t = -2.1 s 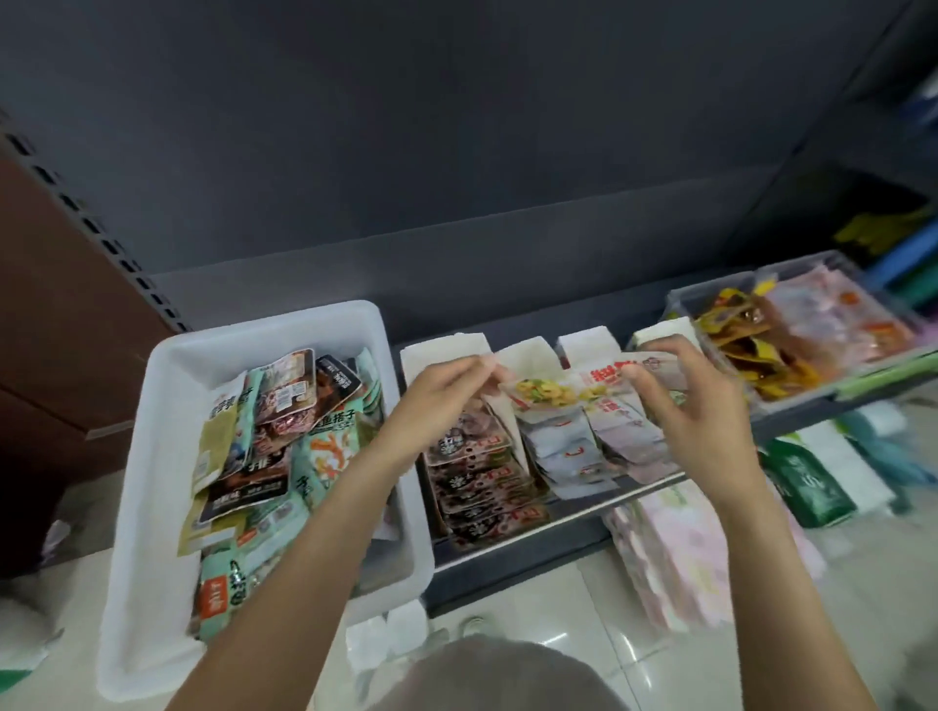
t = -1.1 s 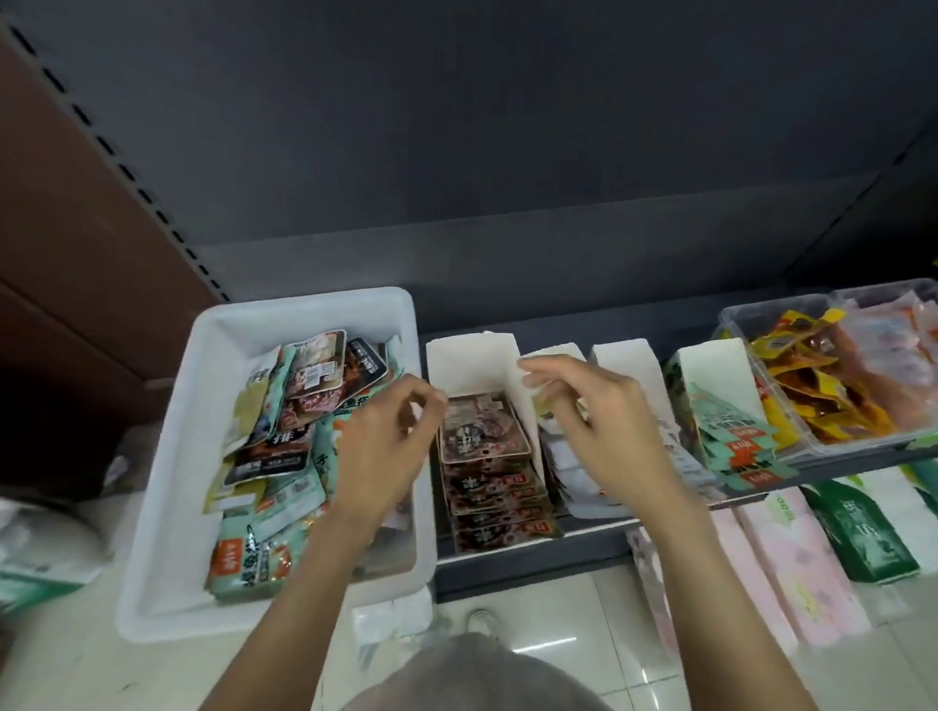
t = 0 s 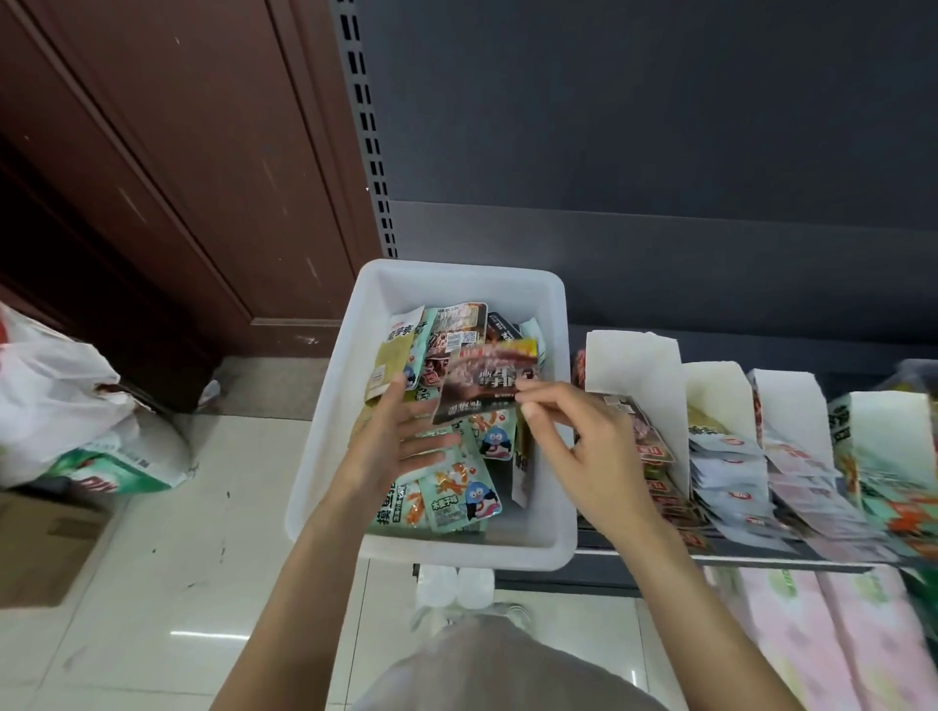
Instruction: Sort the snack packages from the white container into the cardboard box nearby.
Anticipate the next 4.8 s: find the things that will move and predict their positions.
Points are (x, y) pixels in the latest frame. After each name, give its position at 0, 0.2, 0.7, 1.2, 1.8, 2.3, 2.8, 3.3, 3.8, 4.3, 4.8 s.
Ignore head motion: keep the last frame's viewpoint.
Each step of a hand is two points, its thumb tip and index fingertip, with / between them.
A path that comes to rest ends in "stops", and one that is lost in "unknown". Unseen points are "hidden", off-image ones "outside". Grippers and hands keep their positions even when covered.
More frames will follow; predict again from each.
dark brown snack packet: (487, 381) (511, 378) (689, 372) (631, 420) (625, 414) (625, 414) (625, 414) (625, 414) hidden hidden hidden
dark brown snack packet: (457, 327) (457, 327) (457, 327) (457, 327) (459, 331) (484, 315) (492, 377) (670, 361) (619, 407) (624, 408) hidden
dark brown snack packet: (471, 357) (471, 357) (471, 357) (471, 357) (471, 357) (471, 357) (471, 357) (471, 357) (471, 357) (462, 362) (497, 344)
left hand: (407, 374)/(446, 404) (477, 396)/(479, 375) (642, 379)/(641, 372) (613, 420)/(613, 409) (426, 400)/(409, 359) (409, 336)/(433, 349) (476, 372)/(476, 342) (628, 362)/(627, 360) (591, 403)/(600, 388) (427, 421)/(414, 380) (412, 351)/(414, 339)
right hand: (532, 402)/(519, 396) (549, 445)/(534, 424) (750, 366)/(783, 307) (679, 430)/(674, 420) (474, 330)/(484, 314) (503, 327)/(501, 308) (538, 405)/(535, 356) (742, 356)/(736, 353) (665, 416)/(666, 364) (488, 373)/(462, 349) (535, 328)/(527, 327)

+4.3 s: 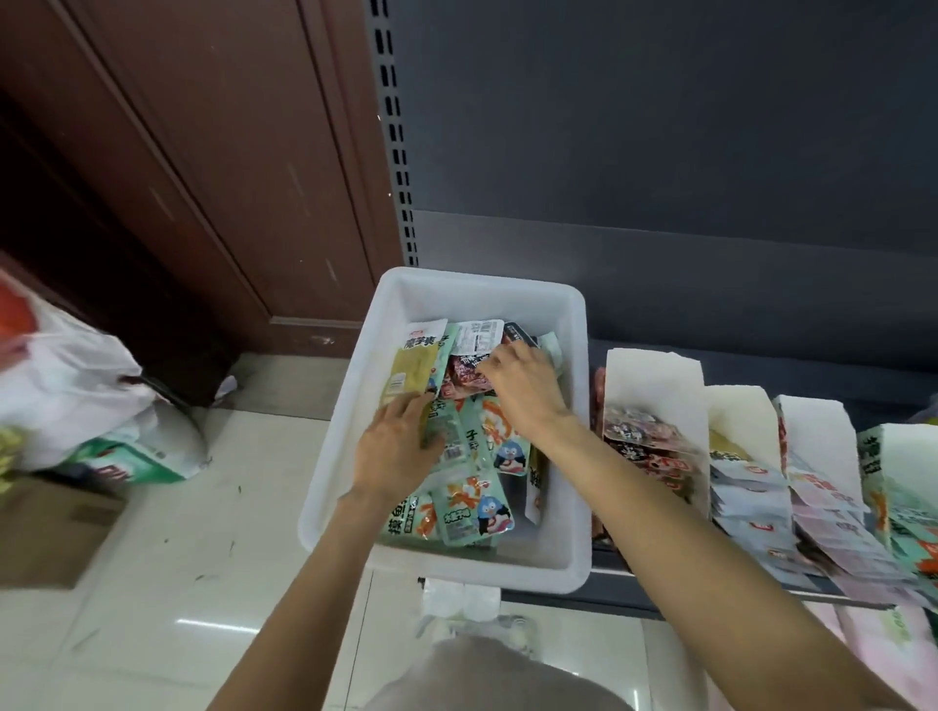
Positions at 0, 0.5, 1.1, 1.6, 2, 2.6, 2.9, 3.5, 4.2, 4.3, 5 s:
dark brown snack packet: (478, 372) (516, 358) (594, 332) (685, 393) (641, 422) (651, 427) stops
yellow and white snack packet: (535, 484) (535, 484) (535, 484) (535, 484) (535, 484) (535, 484) (535, 458) (555, 393) (841, 416) (838, 421) (746, 454)
left hand: (441, 431)/(430, 389) (431, 363)/(433, 350) (620, 371)/(609, 337) (662, 376)/(684, 364) (626, 420)/(631, 414) (454, 459)/(437, 415) (453, 455)/(439, 422) (509, 413)/(512, 401) (814, 403)/(816, 397) (813, 409)/(810, 403) (734, 454)/(745, 442)
right hand: (505, 386)/(479, 360) (556, 345)/(547, 343) (613, 402)/(604, 383) (733, 385)/(767, 321) (671, 435)/(659, 423) (520, 423)/(518, 398) (549, 423)/(541, 363) (621, 416)/(613, 381) (844, 418)/(851, 405) (838, 425)/(849, 412) (777, 473)/(762, 453)

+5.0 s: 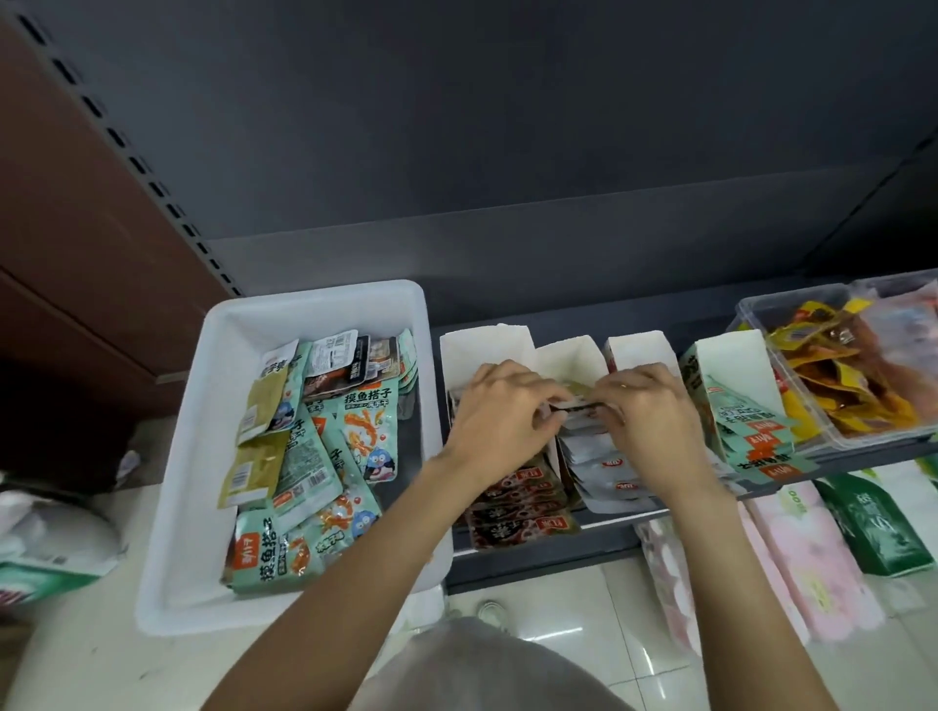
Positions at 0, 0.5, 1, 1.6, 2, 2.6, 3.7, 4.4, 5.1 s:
yellow and white snack packet: (254, 469) (265, 459) (245, 466) (275, 438) (473, 401) (591, 380) (570, 394) (570, 394) hidden
yellow and white snack packet: (267, 393) (267, 393) (267, 393) (267, 393) (267, 393) (267, 393) (265, 383) (351, 379) (600, 367)
left hand: (561, 408)/(569, 394) (285, 481)/(255, 452) (258, 468)/(250, 457) (205, 440)/(199, 453) (395, 417)/(383, 410) (560, 380)/(566, 373) (242, 419)/(252, 419) (280, 420)/(286, 415) (559, 370)/(564, 353)
right hand: (612, 412)/(593, 398) (316, 462)/(297, 443) (313, 446)/(307, 415) (336, 417)/(344, 384) (514, 375)/(517, 377) (636, 372)/(616, 364) (320, 483)/(306, 463) (381, 362)/(386, 355) (661, 360)/(646, 350)

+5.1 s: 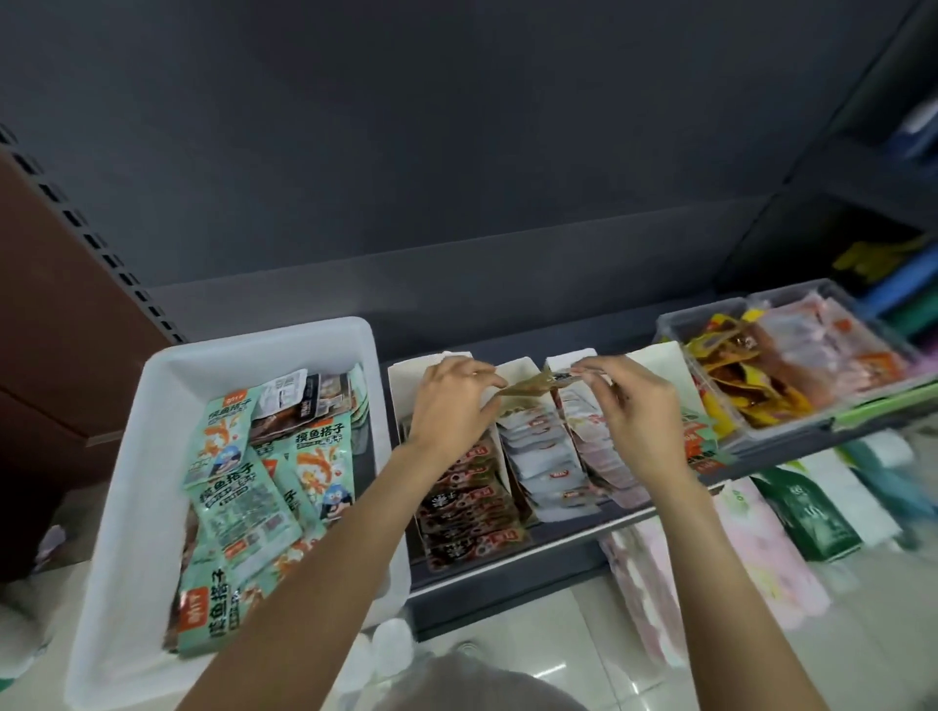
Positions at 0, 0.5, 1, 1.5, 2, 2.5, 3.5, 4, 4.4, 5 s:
yellow and white snack packet: (539, 384) (510, 406) (523, 408) stops
mint green snack packet: (246, 515) (246, 515) (246, 515) (220, 509) (293, 470) (578, 436) (671, 421) stops
mint green snack packet: hidden hidden hidden hidden hidden (302, 525) (302, 525) (302, 525) (288, 523) (286, 473)
left hand: (503, 390)/(506, 374) (489, 389)/(493, 367) (260, 524)/(223, 491) (223, 492)/(244, 491) (263, 473)/(275, 492) (536, 419)/(538, 395) (652, 387)/(648, 371) (315, 477)/(306, 449) (281, 534)/(238, 513) (243, 502)/(257, 474)
right hand: (588, 372)/(575, 364) (534, 404)/(506, 387) (286, 502)/(276, 472) (215, 555)/(209, 541) (318, 449)/(317, 387) (592, 440)/(595, 430) (703, 401)/(675, 381) (401, 449)/(367, 426) (298, 532)/(291, 469) (289, 464)/(311, 401)

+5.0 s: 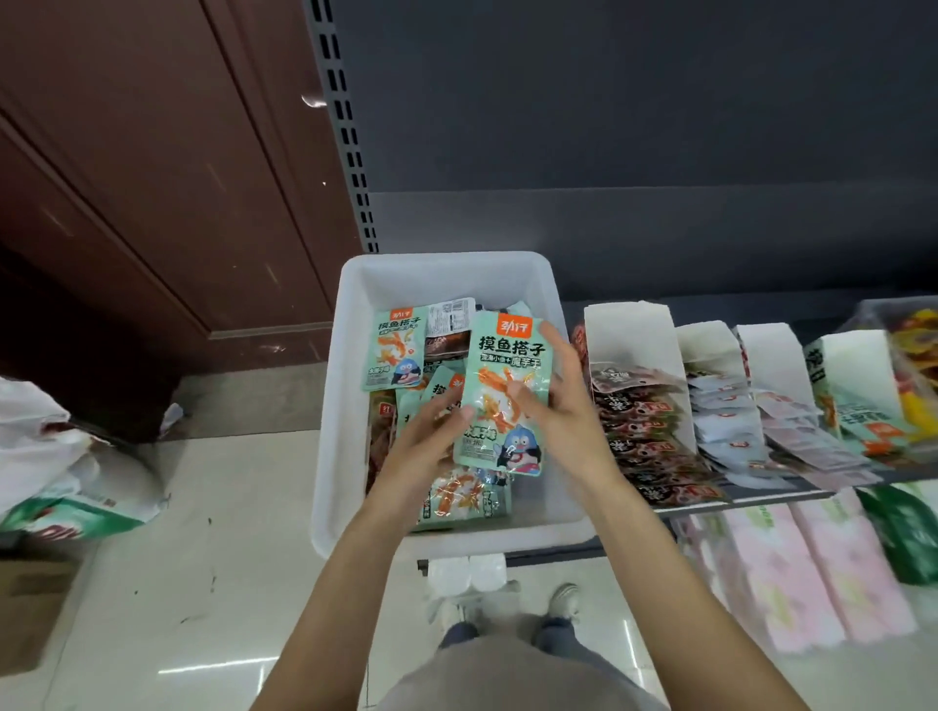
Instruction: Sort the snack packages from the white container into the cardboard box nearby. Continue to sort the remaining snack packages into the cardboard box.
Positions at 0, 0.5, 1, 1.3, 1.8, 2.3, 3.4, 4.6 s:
mint green snack packet: (506, 391) (723, 411) outside (918, 374) (873, 409) (873, 409) (873, 409) hidden
mint green snack packet: (443, 388) (443, 388) (443, 388) (443, 388) (443, 388) (443, 388) (577, 394) (891, 410)
left hand: (478, 410)/(470, 387) (700, 423)/(723, 401) (899, 368)/(904, 330) (839, 393)/(820, 332) (871, 368)/(864, 326) (522, 425)/(514, 398) (572, 389)/(573, 360) (839, 404)/(828, 363)
right hand: (511, 383)/(535, 327) (783, 402)/(779, 378) outside outside (927, 386)/(900, 380) (640, 382)/(614, 389) (600, 362)/(608, 342) (928, 407)/(879, 413)

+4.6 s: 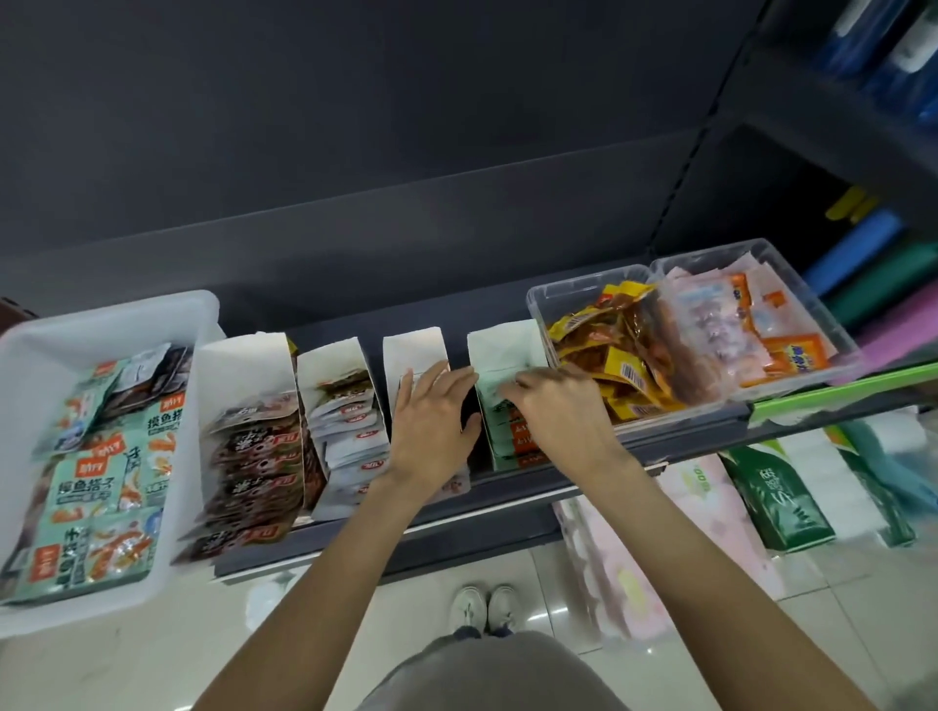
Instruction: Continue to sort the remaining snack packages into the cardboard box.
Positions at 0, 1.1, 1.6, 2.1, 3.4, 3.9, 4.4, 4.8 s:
mint green snack packet: (509, 408) (475, 416) (475, 416) (475, 416) hidden hidden hidden hidden
mint green snack packet: (161, 440) hidden (164, 459) (95, 418) (505, 395) (514, 405) stops
left hand: (476, 406)/(474, 362) (111, 483)/(84, 435) (112, 472)/(113, 442) (67, 437)/(82, 419) (466, 378)/(473, 325) (137, 407)/(164, 397) (74, 507)/(52, 474) (98, 494)/(72, 466)
right hand: (539, 401)/(517, 409) (126, 438)/(95, 426) (141, 427)/(133, 418) (100, 351)/(91, 335) (528, 409)/(510, 399) (229, 407)/(209, 399) (114, 490)/(120, 437) (136, 468)/(122, 446)

